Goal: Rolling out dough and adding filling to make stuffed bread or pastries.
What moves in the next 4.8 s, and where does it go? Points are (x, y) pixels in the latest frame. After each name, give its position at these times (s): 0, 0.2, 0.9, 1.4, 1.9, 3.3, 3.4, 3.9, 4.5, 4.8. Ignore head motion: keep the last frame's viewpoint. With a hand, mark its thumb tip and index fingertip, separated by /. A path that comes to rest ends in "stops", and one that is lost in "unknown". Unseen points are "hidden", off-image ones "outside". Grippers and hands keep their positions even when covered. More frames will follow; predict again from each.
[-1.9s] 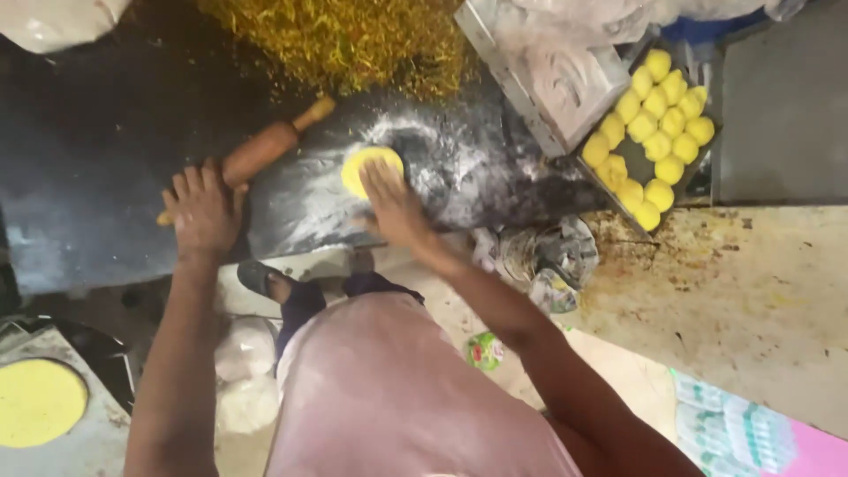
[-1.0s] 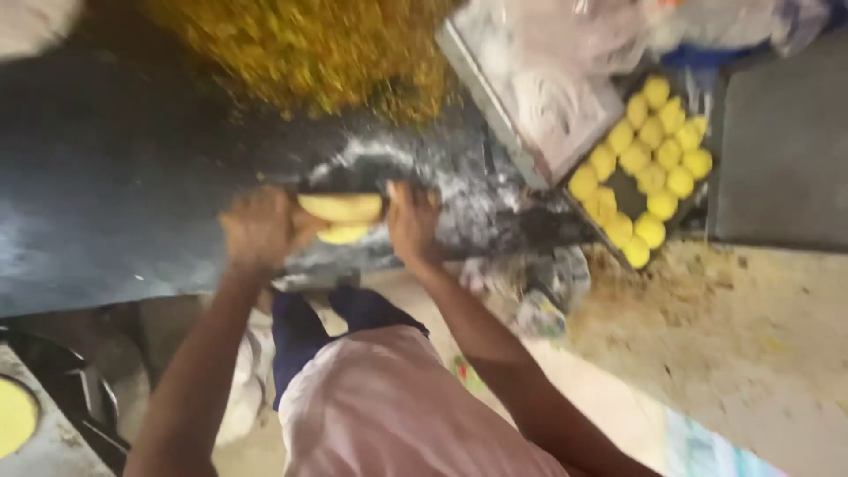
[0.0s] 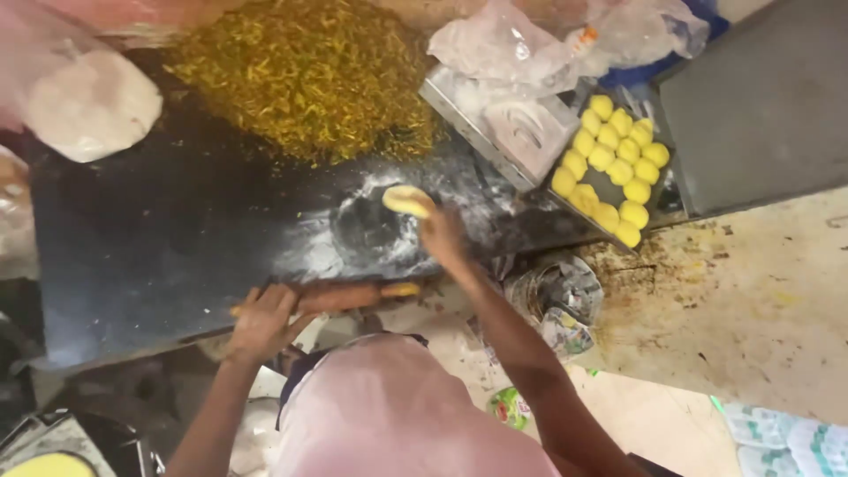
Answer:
wooden rolling pin: (331, 298) (349, 294) (346, 175) (351, 240) (319, 236) (375, 274) (369, 265) (346, 195) (295, 242) (246, 228)
yellow dough disc: (408, 201) (380, 211) (348, 209) (339, 197) (320, 177) (352, 194) (348, 193) (355, 185) (355, 185) (365, 202)
left hand: (303, 310)/(282, 296) (329, 310)/(310, 289) (317, 160)/(285, 141) (316, 265)/(313, 239) (309, 262)/(299, 242) (350, 297)/(332, 268) (348, 290)/(329, 261) (314, 171)/(278, 151) (293, 278)/(266, 259) (251, 269)/(211, 274)
right hand: (417, 215)/(405, 192) (400, 201)/(395, 178) (379, 137)/(382, 138) (355, 162)/(360, 145) (366, 177)/(370, 156) (367, 185)/(369, 176) (383, 189)/(387, 176) (382, 161)/(388, 165) (376, 177)/(385, 156) (361, 209)/(364, 197)

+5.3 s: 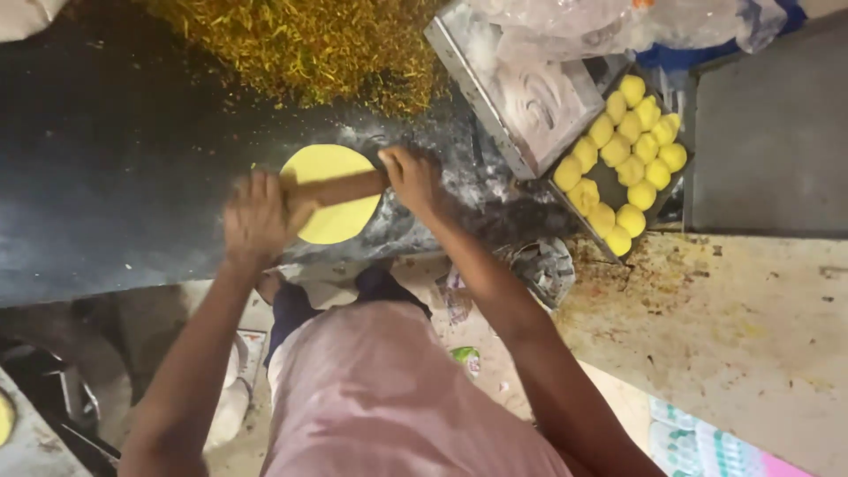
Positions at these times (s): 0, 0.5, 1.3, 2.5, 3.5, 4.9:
wooden rolling pin: (334, 191) (352, 238) (343, 230) (211, 166) stops
yellow dough disc: (330, 193) (330, 193) (330, 193) (310, 227) (395, 144) (414, 231)
left hand: (311, 199)/(270, 181) (329, 249)/(289, 204) (302, 238)/(284, 204) (310, 197)/(291, 185) (373, 171)/(366, 151) (302, 258)/(266, 225)
right hand: (385, 156)/(384, 152) (410, 229)/(406, 221) (404, 217)/(401, 203) (551, 137)/(555, 125) (411, 156)/(400, 139) (421, 76)/(467, 21)

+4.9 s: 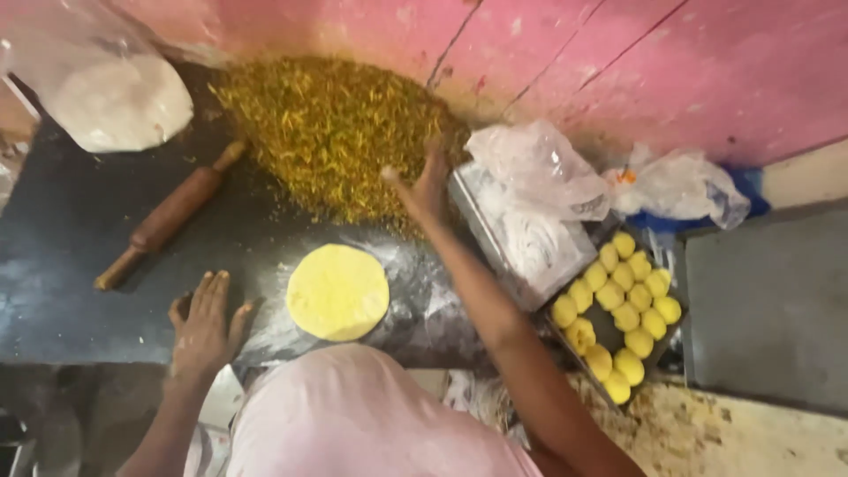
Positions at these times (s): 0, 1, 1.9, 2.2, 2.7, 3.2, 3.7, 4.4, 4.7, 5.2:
handful of shredded vegetable filling: hidden hidden (391, 277) (380, 305) (331, 350) (281, 424) outside outside stops
left hand: (246, 307)/(220, 272) (237, 303)/(216, 271) (281, 294)/(269, 262) (326, 273)/(343, 248) (336, 265)/(355, 265) (366, 266)/(366, 247) (368, 259)/(370, 236) (303, 279)/(302, 250) (285, 292)/(283, 271) (235, 300)/(233, 279)
right hand: (383, 172)/(427, 139) (389, 202)/(390, 171) (367, 257)/(372, 237) (346, 302)/(347, 274) (346, 293)/(351, 262) (372, 267)/(374, 247) (403, 228)/(410, 213) (447, 158)/(462, 151) (446, 124)/(453, 106) (417, 61)/(425, 50)

